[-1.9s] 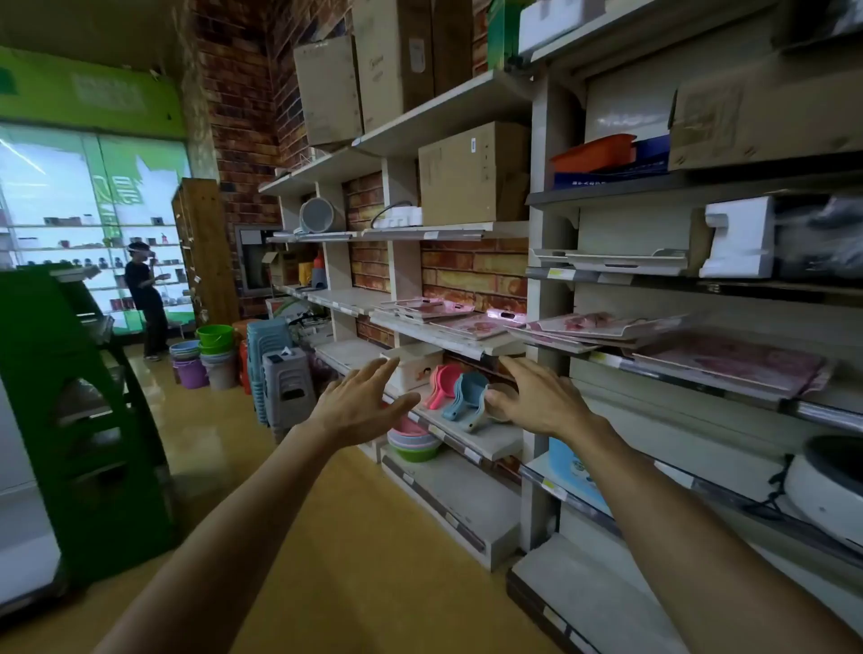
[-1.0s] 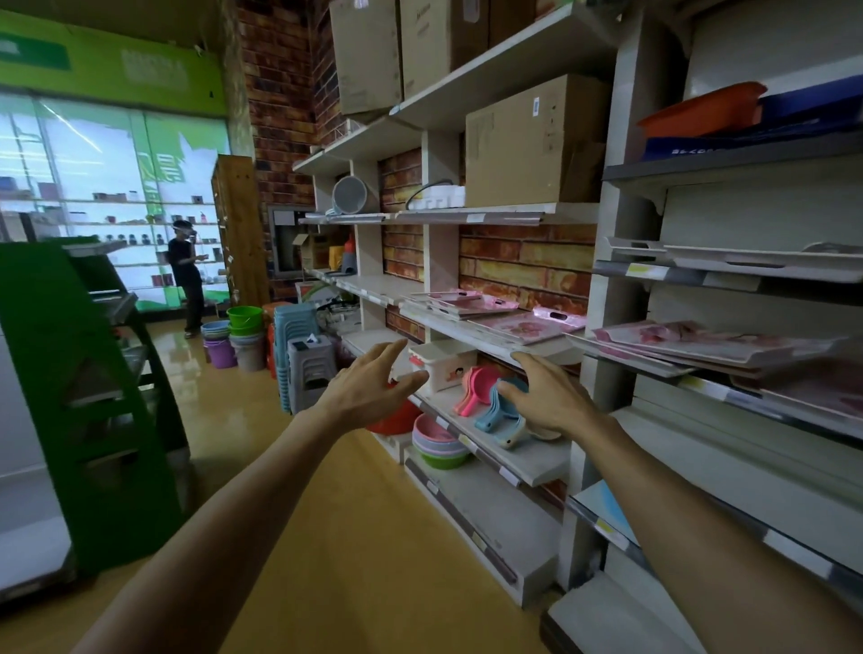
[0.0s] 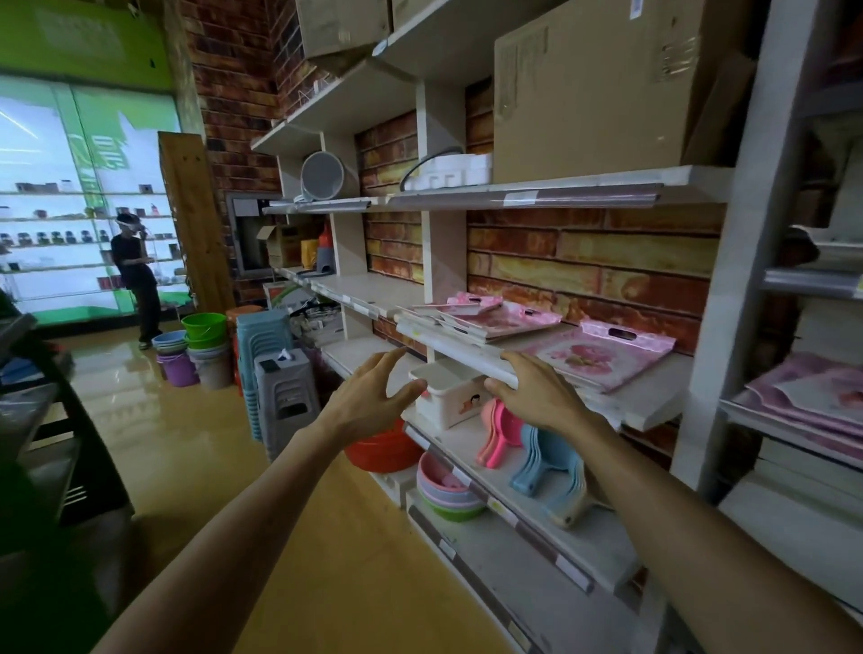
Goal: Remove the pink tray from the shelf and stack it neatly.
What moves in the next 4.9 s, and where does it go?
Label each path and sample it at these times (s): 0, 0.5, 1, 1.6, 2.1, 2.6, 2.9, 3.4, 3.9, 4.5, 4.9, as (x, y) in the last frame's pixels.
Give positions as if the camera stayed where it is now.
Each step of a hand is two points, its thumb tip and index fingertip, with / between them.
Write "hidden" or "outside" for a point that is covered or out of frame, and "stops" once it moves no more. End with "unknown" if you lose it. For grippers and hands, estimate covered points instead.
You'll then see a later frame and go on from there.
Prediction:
pink floral tray: (494, 317) (494, 317) (494, 317) (454, 303) (459, 307) (462, 300) (460, 282) (449, 282) (441, 299) (440, 305) (432, 297)
left hand: (426, 378)/(407, 341) (403, 327)/(393, 307) (394, 299)/(393, 286) (418, 302)/(422, 291) (432, 306)/(440, 305) (427, 288)/(435, 287) (425, 272)/(428, 271) (424, 279)/(426, 282) (420, 293)/(421, 296) (423, 301)/(421, 303) (427, 293)/(429, 292)
right hand: (488, 379)/(501, 349) (452, 323)/(462, 309) (438, 297)/(448, 291) (462, 288)/(471, 287) (480, 296)/(482, 300) (481, 300)/(487, 302) (481, 283)/(478, 287) (465, 278)/(462, 285) (454, 302)/(459, 301) (458, 310)/(464, 312) (458, 289)/(454, 293)

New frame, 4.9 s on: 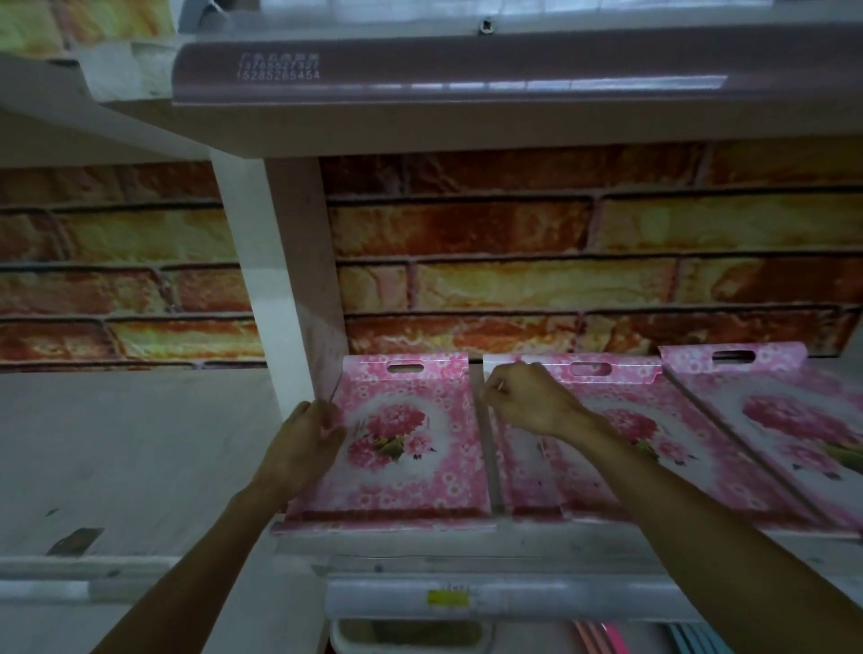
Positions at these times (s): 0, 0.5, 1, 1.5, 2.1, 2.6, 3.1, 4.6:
pink floral tray: (638, 437) (638, 437) (619, 441) (557, 377) (444, 375) (400, 408) (399, 435) (405, 440)
pink floral tray: (526, 465) (526, 465) (526, 465) (526, 465) (526, 465) (526, 465) (526, 465) (579, 432)
left hand: (342, 423)/(336, 416) (513, 419)/(520, 428) (564, 415)/(566, 428) (473, 353)/(470, 346) (371, 384)/(377, 388) (323, 432)/(321, 413) (317, 452)/(322, 435) (511, 405)/(517, 400)
right hand: (492, 391)/(497, 411) (619, 388)/(621, 408) (673, 394)/(677, 417) (675, 362)/(676, 363) (527, 376)/(547, 397) (474, 404)/(489, 410) (464, 431)/(482, 445) (666, 443)/(679, 454)

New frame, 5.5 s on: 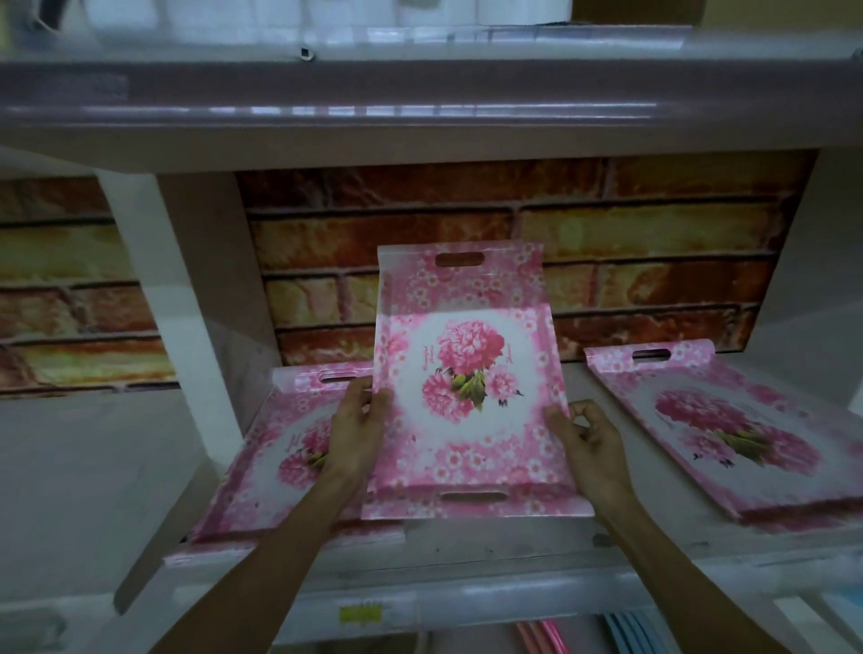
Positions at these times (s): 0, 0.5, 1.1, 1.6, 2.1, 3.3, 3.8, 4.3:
pink floral tray: (467, 380) (337, 395) (320, 439) (324, 448) stops
large pink floral tray: (731, 434) (731, 434) (731, 434) (731, 434) (731, 434) (745, 434) (657, 443) (584, 458)
left hand: (385, 387)/(386, 384) (248, 403)/(250, 410) (236, 446)/(228, 455) (233, 456)/(230, 466) (261, 417)/(266, 409) (679, 445)/(693, 459) (613, 445)/(613, 443) (556, 457)/(543, 453)
right hand: (548, 411)/(556, 428) (415, 417)/(435, 437) (390, 451)/(403, 464) (390, 456)/(399, 462) (426, 430)/(442, 450) (845, 365)/(858, 387) (779, 358)/(801, 380) (702, 425)/(709, 421)

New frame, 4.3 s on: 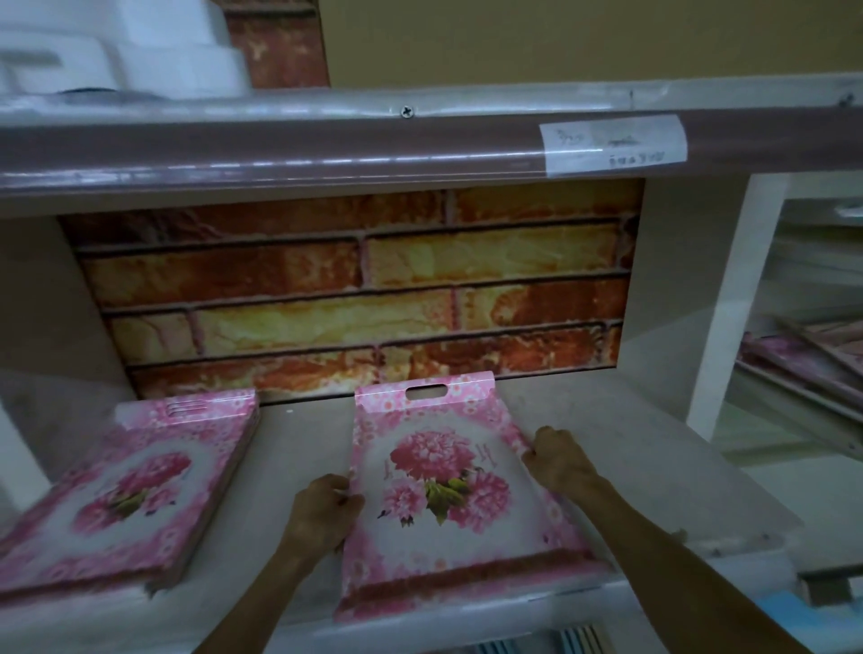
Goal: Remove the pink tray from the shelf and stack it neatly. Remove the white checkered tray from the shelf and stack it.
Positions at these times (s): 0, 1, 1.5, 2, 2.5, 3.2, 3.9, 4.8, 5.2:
large pink floral tray: (444, 485) (446, 388) stops
left hand: (358, 495)/(354, 490) (488, 418)/(506, 413) (848, 355)/outside outside outside outside outside outside (697, 464)/(699, 457)
right hand: (525, 451)/(541, 445) (651, 350)/(656, 368) outside outside outside outside outside outside outside

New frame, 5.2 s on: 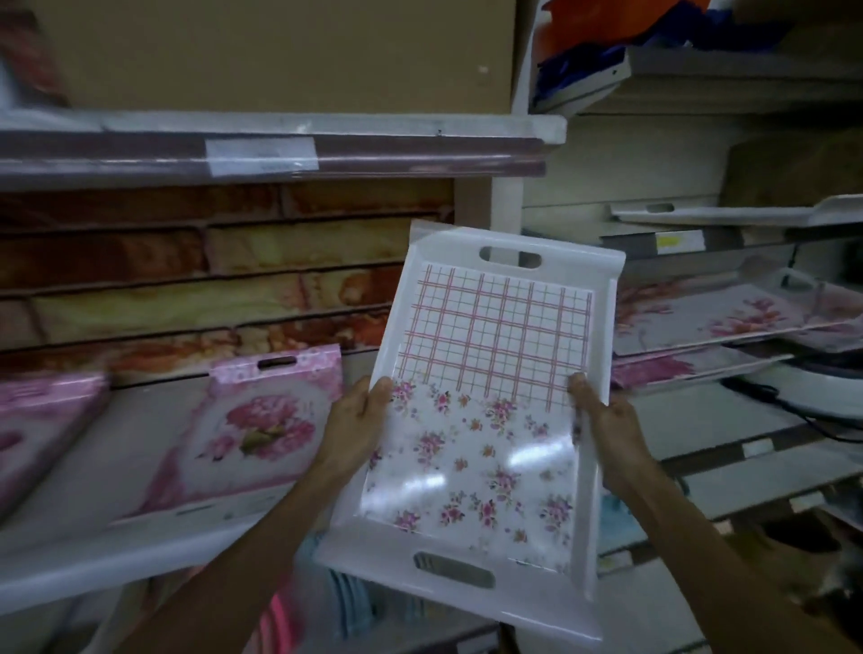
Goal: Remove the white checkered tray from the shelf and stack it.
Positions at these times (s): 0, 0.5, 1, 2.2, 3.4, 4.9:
white checkered floral tray: (479, 418) (314, 395) (251, 394) (263, 433) (328, 396) (328, 396)
stained white checkered tray: (742, 213) (742, 213) (742, 213) (742, 213) (742, 213) outside
left hand: (388, 381)/(400, 378) (214, 385)/(220, 374) (158, 394)/(164, 391) (178, 437)/(178, 440) (518, 302)/(535, 295) (847, 173)/(862, 157)
right hand: (573, 377)/(564, 396) (383, 347)/(380, 350) (324, 388)/(319, 360) (339, 420)/(341, 423) (685, 341)/(673, 338) (850, 251)/(811, 261)

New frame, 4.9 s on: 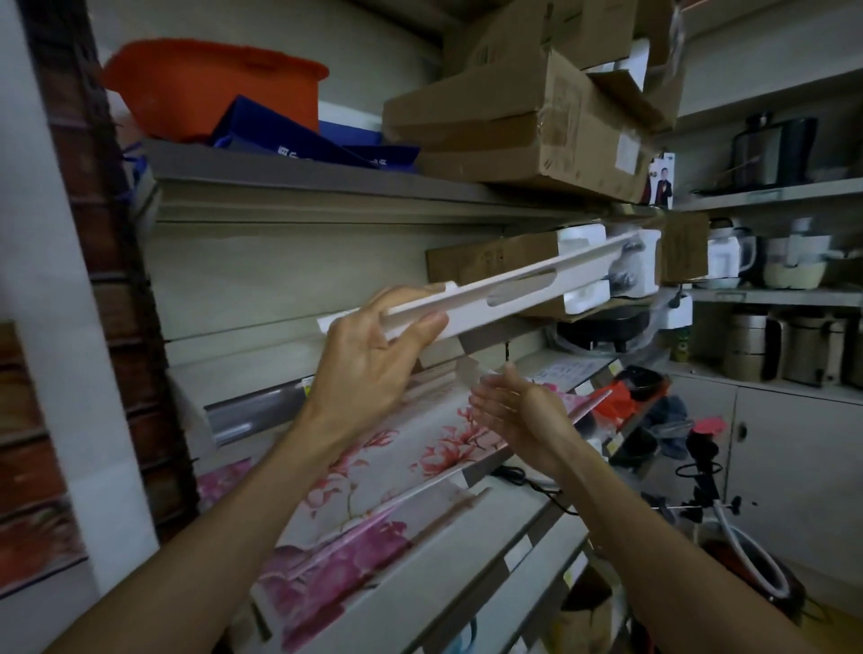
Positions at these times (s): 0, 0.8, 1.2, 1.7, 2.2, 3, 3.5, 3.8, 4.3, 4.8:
stained white checkered tray: (479, 297) (502, 521) (407, 614) outside hidden hidden outside outside outside outside
left hand: (439, 314)/(450, 294) outside outside unknown
right hand: (505, 371)/(480, 383) (563, 402)/(550, 428) (540, 492)/(525, 495) outside outside outside outside outside outside outside

